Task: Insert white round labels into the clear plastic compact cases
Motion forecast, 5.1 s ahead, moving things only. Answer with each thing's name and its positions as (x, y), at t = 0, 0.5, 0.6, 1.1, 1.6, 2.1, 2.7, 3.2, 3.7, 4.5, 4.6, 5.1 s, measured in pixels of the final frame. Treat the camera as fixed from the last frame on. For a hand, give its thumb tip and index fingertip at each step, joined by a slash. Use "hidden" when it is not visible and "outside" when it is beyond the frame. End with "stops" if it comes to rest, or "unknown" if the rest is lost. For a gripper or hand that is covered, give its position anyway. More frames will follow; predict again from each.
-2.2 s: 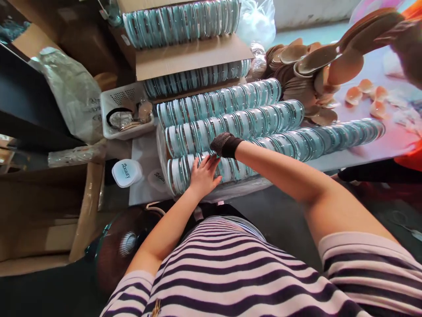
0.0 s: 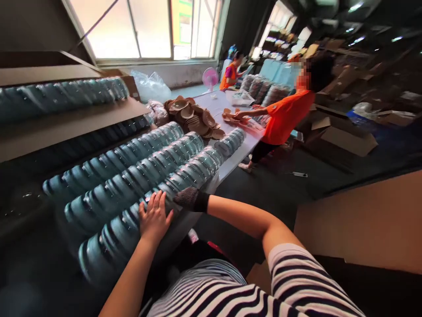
left hand: (170, 206)/(166, 191) (171, 194)/(167, 184) (183, 190)/(174, 179) (184, 190)/(174, 178) (183, 190)/(175, 179) (183, 191)/(175, 179) (194, 181)/(185, 171) (193, 182)/(186, 171) (202, 176)/(194, 164) (210, 171)/(204, 160) stops
right hand: (178, 200)/(176, 200) (181, 175)/(182, 176) (173, 172)/(175, 172) (172, 172)/(171, 172) unknown

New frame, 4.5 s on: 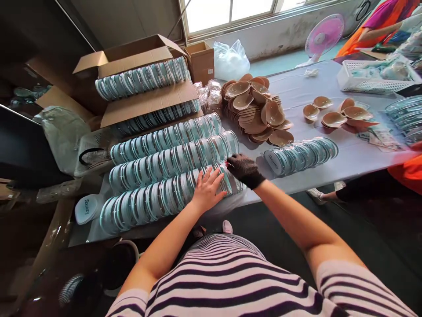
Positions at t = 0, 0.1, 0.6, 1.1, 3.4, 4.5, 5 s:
stack of white round labels: (88, 208) (88, 208) (88, 208) (88, 208) (88, 203) (88, 204) (77, 209)
left hand: (222, 193)/(222, 176) (227, 192)/(225, 174) (226, 190)/(224, 175) (238, 186)/(237, 171) (107, 203)/(83, 204) (103, 206)/(80, 209) (92, 205)/(66, 217)
right hand: (227, 170)/(227, 169) (224, 165)/(225, 163) (230, 186)/(228, 184) (241, 164)/(241, 163) (156, 212)/(167, 213) (78, 196)/(91, 196) (79, 200)/(81, 197)

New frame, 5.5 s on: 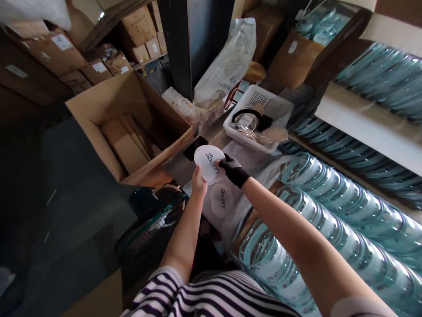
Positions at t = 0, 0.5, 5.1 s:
stack of white round labels: (210, 164) (228, 179) hidden
left hand: (201, 163)/(203, 159) (222, 186)/(226, 175) unknown
right hand: (216, 162)/(214, 155) (232, 165)/(226, 169) unknown

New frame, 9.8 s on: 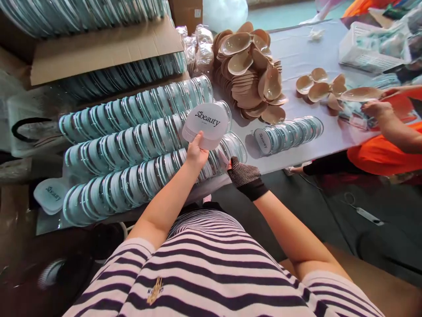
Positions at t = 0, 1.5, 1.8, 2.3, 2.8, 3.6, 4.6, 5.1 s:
stack of white round labels: (206, 125) (190, 129) (191, 131) (192, 132) (190, 136) (176, 134) (179, 134) (159, 148)
white round label: hidden (220, 181) (212, 168) hidden hidden hidden hidden hidden
left hand: (201, 131)/(198, 124) (185, 135)/(182, 127) (186, 136)/(183, 128) (188, 138)/(185, 129) (189, 141)/(185, 135) (172, 139)/(169, 131) (178, 142)/(176, 136) (160, 153)/(159, 146)
right hand: (226, 163)/(229, 161) (227, 187)/(229, 188) (216, 172)/(221, 172) (205, 169)/(201, 172) (203, 142)/(209, 125) (199, 177)/(206, 176) (201, 153)/(206, 145) (198, 167)/(212, 158)

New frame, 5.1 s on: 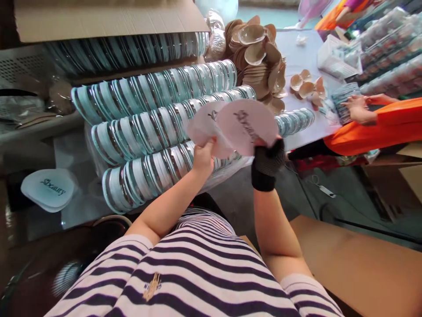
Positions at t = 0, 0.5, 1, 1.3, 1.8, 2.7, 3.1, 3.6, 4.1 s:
stack of white round labels: (210, 128) (198, 122) (195, 122) (198, 124) (206, 125) (184, 130) (185, 130) (184, 132) (178, 134)
white round label: (247, 126) (222, 165) (214, 154) hidden hidden hidden hidden hidden hidden
left hand: (213, 132)/(206, 126) (196, 127)/(188, 119) (193, 127)/(186, 120) (195, 128)/(188, 121) (206, 130)/(202, 128) (181, 131)/(176, 123) (180, 132)/(176, 125) (182, 135)/(177, 128) (181, 139)/(179, 138)
right hand: (260, 142)/(265, 136) (230, 171)/(227, 165) (222, 159)/(221, 159) (215, 163)/(215, 165) unknown

